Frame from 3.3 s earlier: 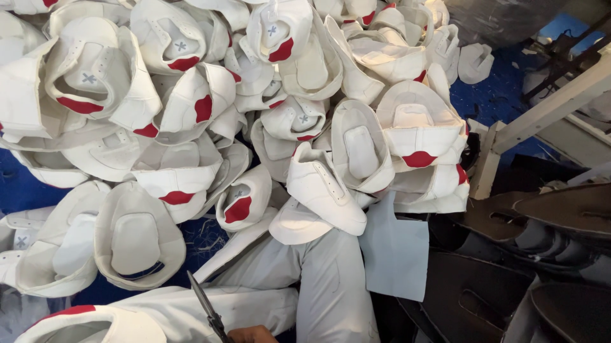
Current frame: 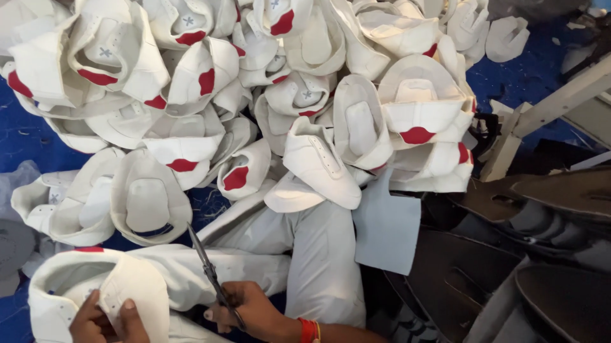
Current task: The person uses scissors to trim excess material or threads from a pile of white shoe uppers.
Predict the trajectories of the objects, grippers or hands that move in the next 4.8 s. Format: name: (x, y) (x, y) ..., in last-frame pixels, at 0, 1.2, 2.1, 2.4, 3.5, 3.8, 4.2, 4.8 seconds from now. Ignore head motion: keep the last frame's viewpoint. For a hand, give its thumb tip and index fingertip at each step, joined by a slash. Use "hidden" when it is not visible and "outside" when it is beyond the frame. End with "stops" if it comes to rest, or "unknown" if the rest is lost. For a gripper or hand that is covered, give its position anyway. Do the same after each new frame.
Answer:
black-handled scissors: (211, 273) (222, 299) (212, 329) (199, 341) outside outside outside outside
white shoe upper with red heel patch: (100, 295) (106, 283) (121, 285) (120, 280) (127, 282) (126, 281) (128, 280) (121, 283)
left hand: (128, 302)/(94, 300) (123, 324)/(104, 313) (154, 297)/(138, 309) (141, 299)/(135, 308) (128, 325)/(111, 328) (119, 328)/(109, 334) (130, 325)/(115, 330) (125, 331)/(110, 329)
right hand: (209, 316)/(216, 315) outside outside outside outside outside outside outside

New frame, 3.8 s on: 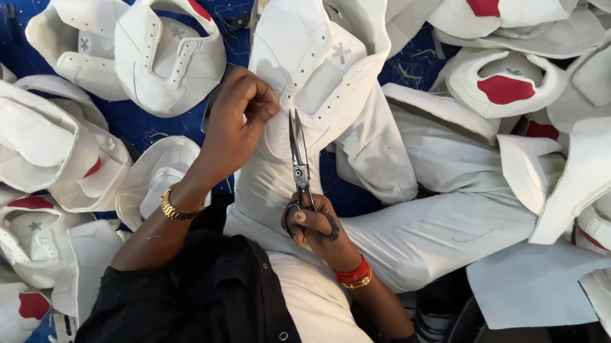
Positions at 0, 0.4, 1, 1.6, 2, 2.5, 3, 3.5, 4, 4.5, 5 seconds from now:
black-handled scissors: (302, 175) (301, 173) (297, 173) (288, 167) (296, 177) (316, 180) (306, 177) (304, 174) (309, 180) stops
white shoe upper with red heel patch: (317, 71) (317, 71) (314, 71) (317, 72) (314, 73) (315, 75) (318, 71) (319, 72) (322, 69) (333, 78) (324, 76)
left hand: (276, 106)/(267, 103) (283, 113)/(272, 105) (280, 117)/(274, 102) (280, 114)/(285, 96) (288, 109)/(285, 106) (297, 116)/(289, 95) (296, 103)/(285, 107) (284, 100)/(279, 103) (300, 104)/(296, 98) (292, 121)/(300, 110) (284, 121)/(289, 114)
right hand: (299, 215)/(302, 224) (299, 213)/(302, 222) (295, 211)/(298, 221) (275, 207)/(283, 209) (285, 217)/(291, 221) (304, 217)/(304, 225) (298, 214)/(299, 223) (299, 213)/(300, 221) (308, 219)/(305, 216) (314, 220)/(311, 218) (304, 221)/(303, 223)

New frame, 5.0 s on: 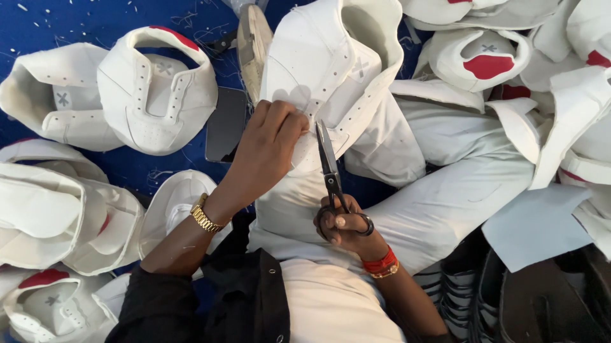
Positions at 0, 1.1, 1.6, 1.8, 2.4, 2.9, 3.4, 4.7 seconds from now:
black-handled scissors: (332, 183) (326, 180) (341, 188) (335, 177) (371, 163) (362, 187) (335, 181) (336, 171)
white shoe upper with red heel patch: (329, 81) (321, 80) (324, 89) (332, 84) (346, 90) (347, 93) (350, 88) (348, 98)
left hand: (299, 132)/(304, 124) (293, 132)/(293, 129) (290, 136)/(270, 119) (303, 134)/(268, 114) (327, 170)/(332, 153) (323, 134)/(325, 120) (312, 119)/(315, 120) (312, 114)/(315, 107)
right hand: (337, 221)/(334, 223) (337, 217)/(330, 213) (338, 228)/(338, 225) (323, 208)/(329, 211) (358, 194)/(359, 203) (347, 225)/(346, 222) (342, 219)/(344, 219) (337, 211)/(337, 219)

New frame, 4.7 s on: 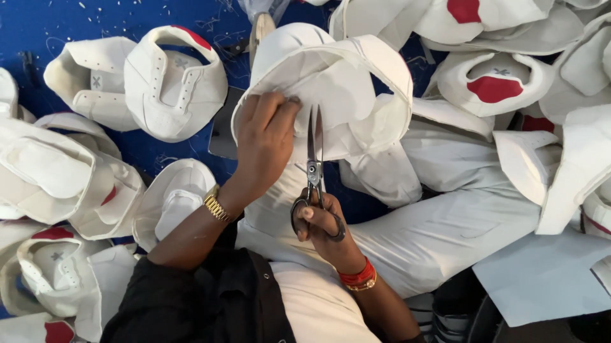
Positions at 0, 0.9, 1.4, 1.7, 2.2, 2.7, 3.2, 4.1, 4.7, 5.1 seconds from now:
black-handled scissors: (314, 171) (319, 167) (329, 169) (544, 222) (565, 196) (410, 179) (405, 156) (395, 146) stops
white shoe upper with red heel patch: (327, 100) (329, 103) (333, 97) (493, 127) (487, 117) (441, 34) (455, 18) (440, 7) (443, 9) (445, 8)
left hand: (295, 112)/(296, 105) (237, 98)/(234, 96) (295, 81)/(287, 51) (415, 112)/(426, 90) (445, 84)/(469, 103) (403, 37)/(429, 23) (431, 85)/outside (432, 52)/outside (433, 53)/outside (435, 49)/outside
right hand: (307, 210)/(308, 219) (304, 201)/(309, 209) (307, 196)/(313, 202) (470, 203)/(499, 193) (485, 172)/(492, 171) (394, 185)/(419, 194) (405, 176)/(420, 186) (390, 167)/(410, 184) (389, 164)/(408, 184) (383, 167)/(408, 186)

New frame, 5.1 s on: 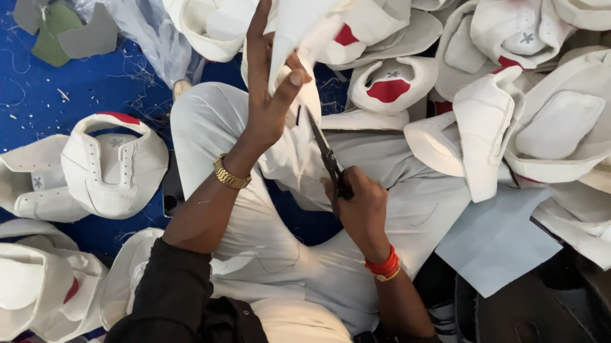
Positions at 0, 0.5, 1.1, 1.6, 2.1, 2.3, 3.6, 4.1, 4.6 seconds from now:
black-handled scissors: (329, 159) (342, 176) (338, 173) (361, 166) (391, 140) (392, 147) (414, 144) (449, 164) (448, 153)
white shoe upper with red heel patch: (298, 43) (293, 50) (311, 62) (333, 51) (355, 39) (357, 44) hidden hidden hidden
white shoe upper: (365, 121) (365, 121) (365, 121) (365, 121) (365, 121) (365, 121) (365, 121) (364, 120) (250, 57)
left hand: (300, 75)/(261, 8) (263, 93)/(293, 63) (274, 100)/(302, 88) (291, 114)/(321, 80) (309, 116)/(301, 39) (312, 116)/(303, 39) (96, 155)/(48, 76) (333, 122)/(344, 113) (219, 113)/(249, 73)
right hand: (324, 180)/(349, 188) (323, 198)/(350, 202) (320, 193)/(340, 203) (332, 191)/(345, 197) (373, 156)/(406, 172) (376, 159)/(403, 179) (388, 157)/(400, 175) (417, 164)/(420, 173) (407, 154)/(412, 160)

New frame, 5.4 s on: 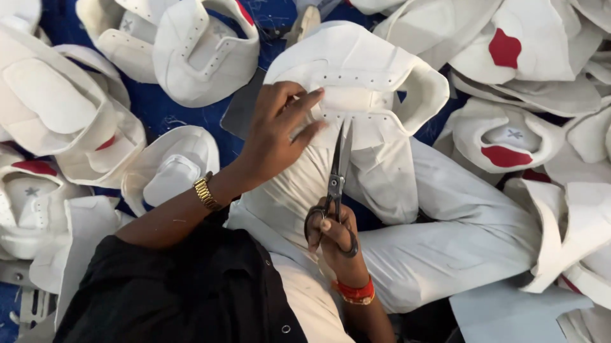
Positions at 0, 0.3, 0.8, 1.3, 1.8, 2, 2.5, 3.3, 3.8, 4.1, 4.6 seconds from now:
black-handled scissors: (336, 184) (327, 183) (327, 182) (327, 173) (324, 169) (319, 164) (339, 175) (321, 164) (321, 163) (319, 164) (323, 172)
white shoe upper: (353, 93) (362, 93) (369, 96) (374, 102) (368, 99) (364, 96) (365, 95) (364, 102) stops
left hand: (321, 128)/(321, 89) (325, 116)/(321, 113) (323, 113)/(316, 115) (321, 106)/(317, 79) (321, 94)/(314, 96) (320, 98)/(311, 100) (284, 87)/(279, 84) (317, 97)/(315, 99) (308, 89)/(302, 61) (305, 85)/(299, 57) (303, 90)/(294, 53)
right hand: (325, 222)/(319, 227) (321, 220)/(319, 229) (315, 216)/(321, 227) (323, 212)/(315, 217) (316, 205)/(316, 214) (306, 199)/(311, 210) (321, 207)/(320, 212) (309, 198)/(313, 208) (316, 197)/(312, 202) (309, 197)/(311, 207) (307, 204)/(311, 207)

